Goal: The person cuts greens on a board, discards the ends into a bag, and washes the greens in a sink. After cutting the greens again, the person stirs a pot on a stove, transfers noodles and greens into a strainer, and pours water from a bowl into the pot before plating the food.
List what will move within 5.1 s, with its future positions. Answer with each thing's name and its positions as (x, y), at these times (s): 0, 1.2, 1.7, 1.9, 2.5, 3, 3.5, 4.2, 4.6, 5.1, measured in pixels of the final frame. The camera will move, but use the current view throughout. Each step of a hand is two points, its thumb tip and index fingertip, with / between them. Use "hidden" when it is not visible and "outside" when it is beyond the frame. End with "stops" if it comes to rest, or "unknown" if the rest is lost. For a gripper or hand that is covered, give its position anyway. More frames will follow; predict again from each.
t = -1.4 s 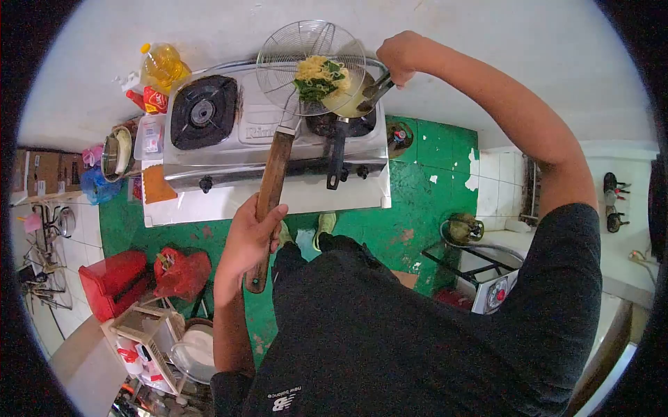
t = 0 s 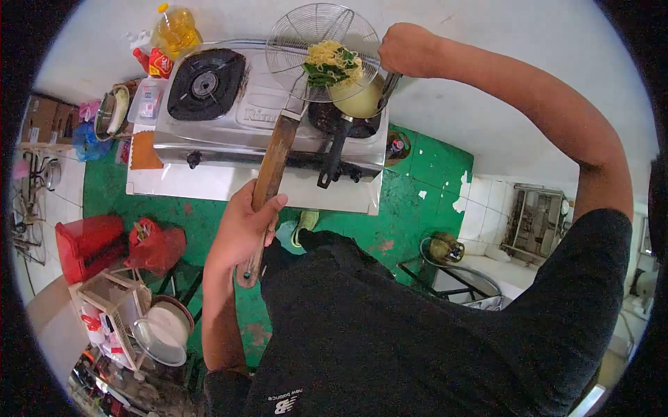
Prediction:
wire strainer with wooden handle: (300, 97) (309, 99) (304, 101) (303, 100) (306, 95) (313, 83) (304, 83) (286, 81) stops
metal tongs: (389, 88) (399, 88) (382, 72) (382, 68) (398, 93) (406, 93) (403, 98) (388, 80) (390, 95) (381, 91)
cooked noodles and greens: (332, 65) (340, 67) (336, 69) (335, 68) (343, 65) (352, 59) (343, 59) (323, 55) stops
left hand: (286, 192)/(276, 197) (305, 191)/(295, 192) (302, 194)/(294, 194) (300, 194)/(292, 193) (290, 191)/(282, 192) (288, 173)/(275, 180) (279, 169)/(265, 176) (262, 170)/(250, 176) (264, 167)/(251, 174) (270, 169)/(257, 176)
right hand: (399, 56)/(406, 57) (415, 67)/(418, 65) (411, 63)/(410, 60) (416, 63)/(411, 57) (425, 103)/(430, 91) (435, 110)/(437, 106) (430, 103)/(435, 90) (413, 69)/(417, 67) (420, 84)/(419, 78) (398, 75)/(401, 76)

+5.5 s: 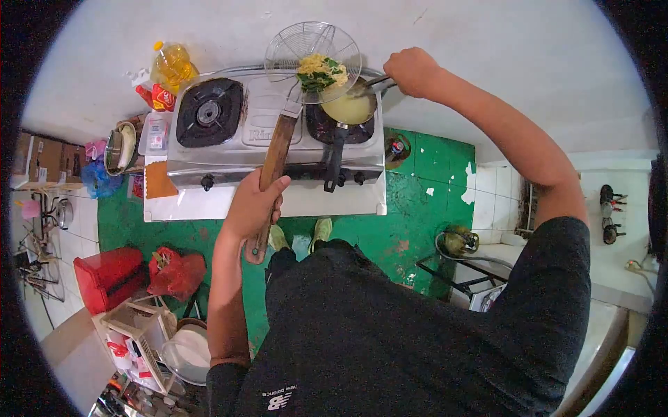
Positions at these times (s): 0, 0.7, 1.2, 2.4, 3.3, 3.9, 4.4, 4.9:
wire strainer with wooden handle: (295, 100) (311, 97) (322, 99) (239, 213) (168, 349) (153, 336) outside outside
metal tongs: (376, 83) (381, 98) (393, 88) (314, 76) (236, 123) (234, 155) hidden hidden
cooked noodles and greens: (322, 73) (313, 70) (320, 72) (248, 135) (153, 293) (134, 272) (179, 406) outside
left hand: (290, 175)/(279, 183) (309, 174)/(298, 182) (322, 170)/(311, 180) (275, 277)/(271, 282) (219, 378)/(224, 379) (206, 363)/(212, 364) outside outside
right hand: (403, 76)/(403, 74) (405, 110)/(405, 98) (419, 102)/(420, 93) (327, 135)/(337, 133) (241, 149)/(263, 114) (244, 160)/(261, 127) (229, 336)/(227, 330) (259, 415)/(262, 410)

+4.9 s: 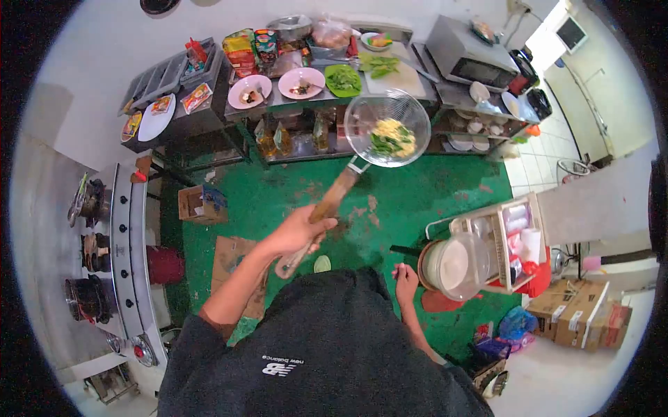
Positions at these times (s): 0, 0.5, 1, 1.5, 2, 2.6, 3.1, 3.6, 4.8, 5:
wire strainer with wooden handle: (362, 160) (281, 76) (269, 72) (269, 75) (276, 70) (279, 70) (281, 67) (280, 64) (270, 68) (273, 79)
cooked noodles and greens: (392, 139) (295, 73) (283, 76) (283, 77) (289, 76) (297, 82) stops
metal fork: hidden hidden (316, 91) (331, 78) (310, 65) (317, 60) (319, 57) (322, 59) (341, 57) (348, 30)
left hand: (338, 221)/(330, 225) (277, 116)/(273, 124) (266, 103)/(262, 108) (262, 108)/(256, 110) (270, 99)/(263, 100) (272, 99)/(265, 98) (270, 97)/(264, 96) (267, 94)/(261, 94) (258, 102)/(252, 100) (253, 112)/(249, 103)
right hand: (404, 262)/(397, 265) (354, 94)/(354, 100) (319, 87)/(325, 86) (338, 80)/(338, 78) (326, 68)/(322, 65) (332, 64)/(327, 59) (336, 62)/(328, 54) (336, 65)/(331, 58) (350, 56)/(348, 58) (356, 29)/(357, 36)

